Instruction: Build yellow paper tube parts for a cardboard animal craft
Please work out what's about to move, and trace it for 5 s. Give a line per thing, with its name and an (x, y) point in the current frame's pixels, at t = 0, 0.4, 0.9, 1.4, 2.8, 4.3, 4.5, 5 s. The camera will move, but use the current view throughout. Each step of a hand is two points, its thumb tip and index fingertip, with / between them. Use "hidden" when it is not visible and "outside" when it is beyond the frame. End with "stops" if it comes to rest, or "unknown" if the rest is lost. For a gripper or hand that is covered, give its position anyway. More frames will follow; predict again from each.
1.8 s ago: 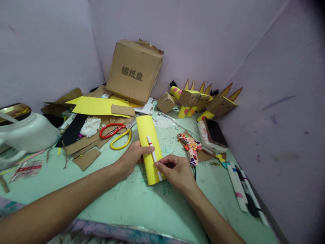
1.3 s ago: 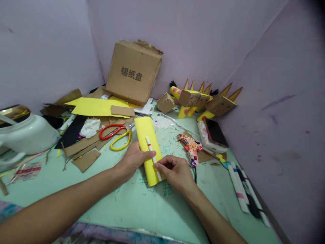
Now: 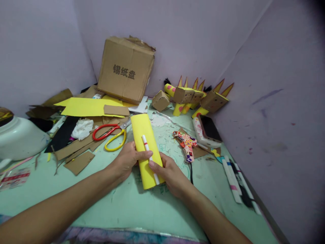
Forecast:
yellow paper tube: (147, 151) (147, 151) (147, 151) (148, 153) (148, 157) (148, 158) stops
white marker with orange band: (150, 159) (151, 159) (150, 160) (150, 163) (150, 166) (149, 170) stops
white marker with dark band: (248, 188) (248, 188) (248, 188) (248, 188) (230, 157) (149, 137) (150, 137) (152, 138)
left hand: (155, 154)/(152, 147) (155, 154)/(152, 148) (154, 155)/(152, 148) (156, 156)/(150, 150) (155, 158)/(152, 153) (155, 163)/(157, 155) (156, 165)/(159, 156) (155, 166)/(155, 157)
right hand: (148, 162)/(146, 156) (149, 163)/(145, 156) (147, 164)/(145, 157) (146, 167)/(142, 161) (233, 178)/(232, 173) (149, 150)/(151, 141) (150, 151)/(149, 145) (150, 153)/(150, 145)

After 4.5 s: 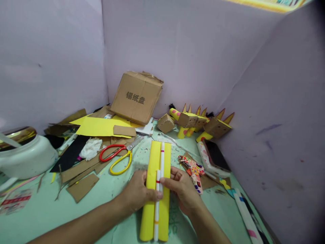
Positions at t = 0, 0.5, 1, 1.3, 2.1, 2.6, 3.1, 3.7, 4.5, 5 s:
yellow paper tube: (157, 188) (158, 189) (157, 189) (157, 189) (159, 193) (157, 190) (151, 180) stops
white marker with orange band: (157, 205) (157, 205) (156, 204) (157, 205) (158, 209) (156, 206) (151, 196) stops
white marker with dark band: (162, 167) (164, 168) (162, 169) (164, 169) (165, 172) (164, 171) (155, 165) stops
left hand: (165, 197)/(167, 185) (163, 198)/(162, 187) (164, 196)/(162, 185) (163, 198)/(162, 187) (168, 197)/(165, 189) (164, 194)/(163, 186) (158, 185)/(159, 176) (158, 185)/(158, 179) stops
right hand: (158, 180)/(157, 172) (159, 182)/(158, 173) (162, 176)/(157, 172) (158, 178)/(156, 173) (159, 181)/(157, 178) (162, 179)/(160, 171) (152, 228)/(155, 183) (152, 223)/(155, 182) (152, 219)/(154, 180) (152, 222)/(154, 179)

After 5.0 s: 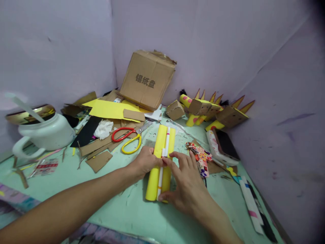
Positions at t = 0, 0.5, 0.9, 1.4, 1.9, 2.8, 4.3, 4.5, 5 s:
right hand: (161, 194)/(163, 159) (162, 195)/(163, 159) (163, 196)/(163, 160) (161, 196)/(162, 160) (186, 145)/(177, 146) (185, 130)/(177, 132) (168, 153)/(170, 156) (167, 154)/(168, 158) (170, 150)/(172, 155)

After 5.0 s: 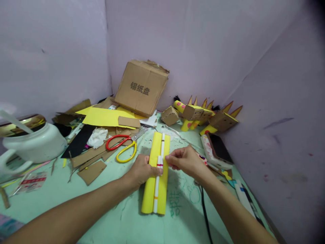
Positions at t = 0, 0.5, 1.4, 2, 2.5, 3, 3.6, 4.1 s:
yellow paper tube: (157, 172) (158, 172) (158, 172) (158, 169) (158, 163) stops
white marker with orange band: (157, 184) (158, 184) (158, 184) (157, 181) (158, 174) stops
white marker with dark band: (162, 153) (163, 153) (163, 153) (162, 150) (160, 145) stops
left hand: (163, 173)/(163, 169) (165, 173)/(164, 169) (166, 173)/(165, 169) (166, 173)/(164, 167) (165, 165)/(161, 160) stops
right hand: (165, 157)/(168, 162) (165, 131)/(161, 134) (163, 132)/(162, 134) (174, 148)/(173, 147) (160, 189)/(152, 187) (159, 195)/(152, 186) (152, 191)/(153, 188) (152, 195)/(151, 188)

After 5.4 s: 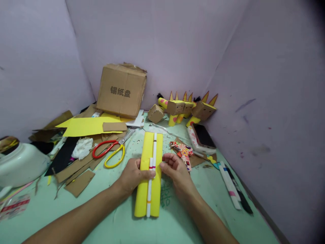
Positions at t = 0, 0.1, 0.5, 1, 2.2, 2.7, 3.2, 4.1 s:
left hand: (158, 175)/(156, 169) (159, 175)/(156, 169) (160, 179)/(157, 174) (157, 177)/(155, 173) (158, 179)/(157, 174) (158, 179)/(156, 175) (158, 179)/(156, 175) (155, 169)/(152, 166)
right hand: (159, 163)/(164, 157) (158, 165)/(163, 158) (168, 158)/(174, 141) (163, 153)/(167, 130) (158, 164)/(163, 139) (158, 166)/(163, 139) (157, 165)/(161, 139) (156, 173)/(157, 147)

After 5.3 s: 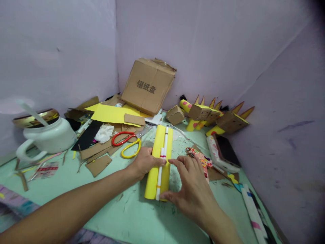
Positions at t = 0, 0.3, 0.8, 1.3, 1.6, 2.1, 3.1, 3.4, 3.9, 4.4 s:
yellow paper tube: (159, 161) (161, 163) (168, 177) (173, 176) (176, 172) (176, 174) (172, 185) (168, 190) (173, 180) (175, 176)
white marker with orange band: (160, 174) (160, 175) (166, 190) (171, 189) (174, 184) (173, 187) (171, 199) (168, 205) (173, 193) (173, 188)
white marker with dark band: (166, 144) (167, 145) (177, 157) (181, 158) (184, 156) (183, 157) (177, 164) (171, 166) (178, 160) (180, 158)
left hand: (169, 163)/(166, 159) (169, 165)/(167, 161) (176, 182)/(173, 175) (181, 188)/(178, 176) (181, 191)/(177, 182) (179, 193)/(174, 191) (174, 161)/(169, 170) (175, 167)/(172, 166) (170, 156)/(167, 165) (165, 205)/(180, 172)
right hand: (161, 193)/(167, 162) (173, 170)/(175, 158) (171, 164)/(168, 162) (174, 164)/(172, 162) (177, 162)/(176, 159) (176, 162)/(175, 160) (171, 170)/(167, 166) (166, 176)/(163, 170) (172, 167)/(170, 164) (173, 163)/(173, 162)

